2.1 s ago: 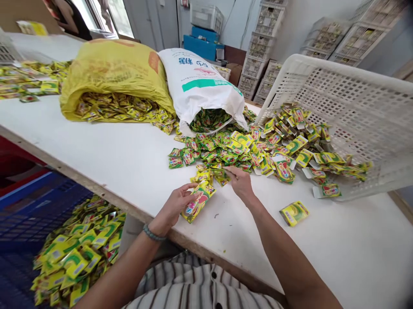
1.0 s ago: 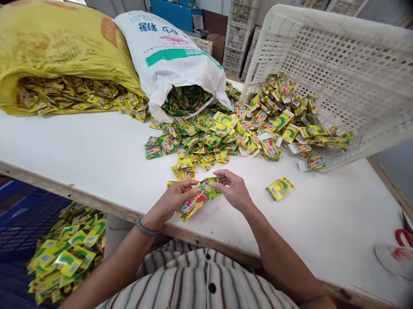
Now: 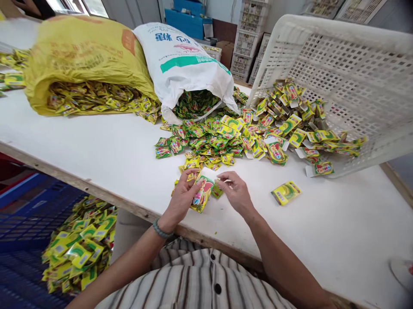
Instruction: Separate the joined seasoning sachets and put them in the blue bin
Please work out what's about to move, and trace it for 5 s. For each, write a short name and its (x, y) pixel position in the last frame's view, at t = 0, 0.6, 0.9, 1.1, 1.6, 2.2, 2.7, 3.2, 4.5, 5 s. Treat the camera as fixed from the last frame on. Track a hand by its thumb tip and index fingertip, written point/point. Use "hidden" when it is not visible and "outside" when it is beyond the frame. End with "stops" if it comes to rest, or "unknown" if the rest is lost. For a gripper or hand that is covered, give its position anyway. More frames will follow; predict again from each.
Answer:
small yellow seasoning box: (202, 191) (197, 202) (201, 204) (202, 204) (195, 201) (194, 200) (188, 209) hidden hidden hidden
small yellow seasoning box: (286, 192) (286, 192) (286, 192) (286, 192) (286, 192) (286, 192) (286, 192) (286, 192) (286, 192) (262, 191)
bunch of green and yellow sachets: (217, 191) (217, 191) (217, 191) (217, 191) (217, 191) (217, 191) (217, 191) (217, 188) (233, 178) (243, 179)
left hand: (205, 180)/(200, 171) (206, 188)/(197, 179) (209, 190)/(201, 183) (210, 191)/(204, 182) (201, 185)/(196, 179) (199, 185)/(197, 177) (202, 188)/(198, 181) (134, 196)/(124, 198) (227, 179)/(217, 175) (230, 184)/(225, 183)
right hand: (217, 181)/(216, 177) (209, 188)/(204, 185) (207, 188)/(206, 189) (210, 188)/(208, 189) (208, 190)/(201, 187) (209, 189)/(201, 191) (197, 199)/(193, 190) (215, 189)/(222, 186) (221, 178)/(223, 178) unknown

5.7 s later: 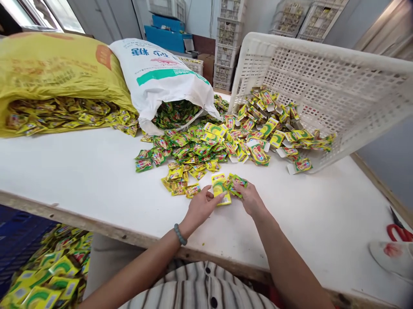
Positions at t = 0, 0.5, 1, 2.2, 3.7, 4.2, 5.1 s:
small yellow seasoning box: (221, 190) (209, 191) (209, 199) (210, 208) (208, 208) (207, 209) (205, 206)
bunch of green and yellow sachets: (237, 185) (237, 182) (231, 190) (225, 194) (219, 195) (222, 195) (217, 189)
left hand: (223, 195)/(214, 187) (211, 191)/(209, 189) (212, 197)/(208, 195) (218, 203)/(219, 199) (218, 203)/(219, 196) (218, 204)/(220, 197) (214, 198)/(214, 193)
right hand: (233, 182)/(232, 181) (232, 181)/(231, 180) (225, 190)/(226, 189) (222, 193)/(222, 194) (219, 193)/(216, 192) (225, 191)/(223, 191) (222, 190)/(223, 192)

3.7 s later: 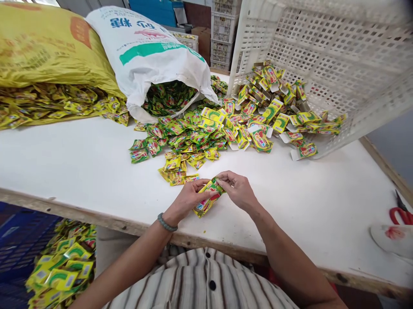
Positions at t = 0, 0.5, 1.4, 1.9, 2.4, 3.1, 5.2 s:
left hand: (218, 193)/(219, 185) (217, 194)/(219, 185) (214, 188)/(214, 182) (214, 190)/(215, 185) (210, 181)/(206, 173) (211, 183)/(208, 175) (124, 198)/(126, 191)
right hand: (218, 182)/(216, 181) (224, 180)/(223, 179) (221, 179)/(223, 181) (216, 184)/(218, 186) (212, 183)/(210, 185) (214, 181)/(215, 178) (208, 159)/(204, 148)

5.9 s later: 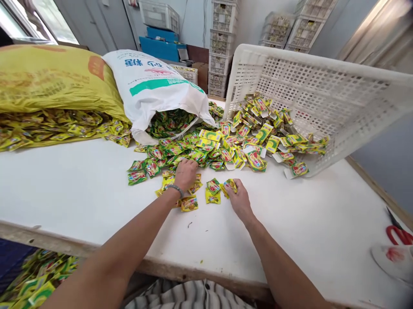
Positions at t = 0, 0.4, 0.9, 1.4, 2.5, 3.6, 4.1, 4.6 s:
bunch of yellow and green sachets: (229, 187) (225, 189) (207, 200) (209, 200) (248, 167) (227, 188) (222, 194) (217, 194)
left hand: (194, 167)/(199, 169) (204, 181)/(200, 183) (208, 200)/(202, 196) (206, 202)/(207, 199) (207, 194)/(204, 193) (207, 198)/(205, 193) (213, 204)/(211, 199) (212, 205)/(211, 195)
right hand: (225, 185)/(226, 184) (224, 189)/(224, 189) (208, 201)/(212, 198) (207, 205)/(211, 200) (240, 161)/(244, 163) (221, 189)/(223, 187) (217, 197)/(219, 194) (217, 192)/(216, 192)

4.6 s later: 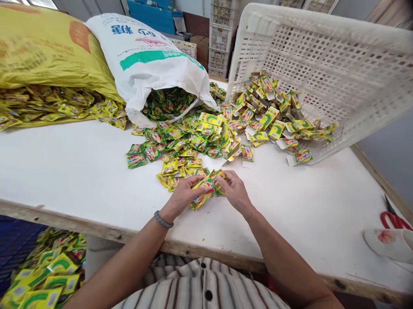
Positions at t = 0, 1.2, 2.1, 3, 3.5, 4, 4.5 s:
small yellow seasoning box: (202, 192) (200, 192) (201, 195) (126, 220) hidden hidden hidden
small yellow seasoning box: hidden hidden hidden hidden (231, 152) (191, 181) (188, 184)
left hand: (213, 189)/(211, 180) (208, 181)/(204, 174) (207, 182)/(200, 177) (164, 199)/(162, 189) (145, 187)/(144, 172) (195, 168)/(191, 166) (195, 174)/(189, 171)
right hand: (218, 176)/(217, 177) (210, 182)/(213, 185) (211, 183)/(208, 182) (210, 184)/(200, 173) (234, 154)/(234, 153) (203, 189)/(200, 180) (212, 187)/(202, 175)

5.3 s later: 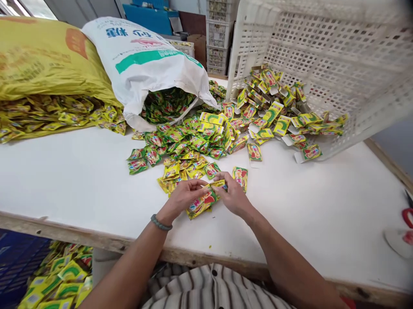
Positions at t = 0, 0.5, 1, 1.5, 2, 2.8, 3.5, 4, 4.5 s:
small yellow seasoning box: (202, 201) (201, 198) (199, 197) (195, 191) (193, 193) (201, 206) (202, 201) (201, 195) (201, 195)
green seasoning sachet: (212, 170) (212, 170) (212, 170) (207, 171) (210, 172) (214, 195) (202, 192) hidden hidden
yellow and green packet with red picture: (240, 179) (240, 179) (235, 179) (233, 187) (232, 195) stops
left hand: (212, 190)/(210, 187) (209, 186)/(205, 181) (209, 185)/(203, 181) (202, 182)/(198, 176) (200, 180)/(196, 180) (214, 198)/(213, 191) (212, 191)/(210, 184) (208, 183)/(203, 172) (208, 183)/(207, 174)
right hand: (217, 186)/(213, 178) (221, 181)/(215, 172) (229, 182)/(239, 168) (221, 173)/(217, 166) (217, 173)/(217, 162) (219, 195)/(217, 192) (218, 186)/(219, 177) (218, 179)/(219, 171) (209, 184)/(208, 183)

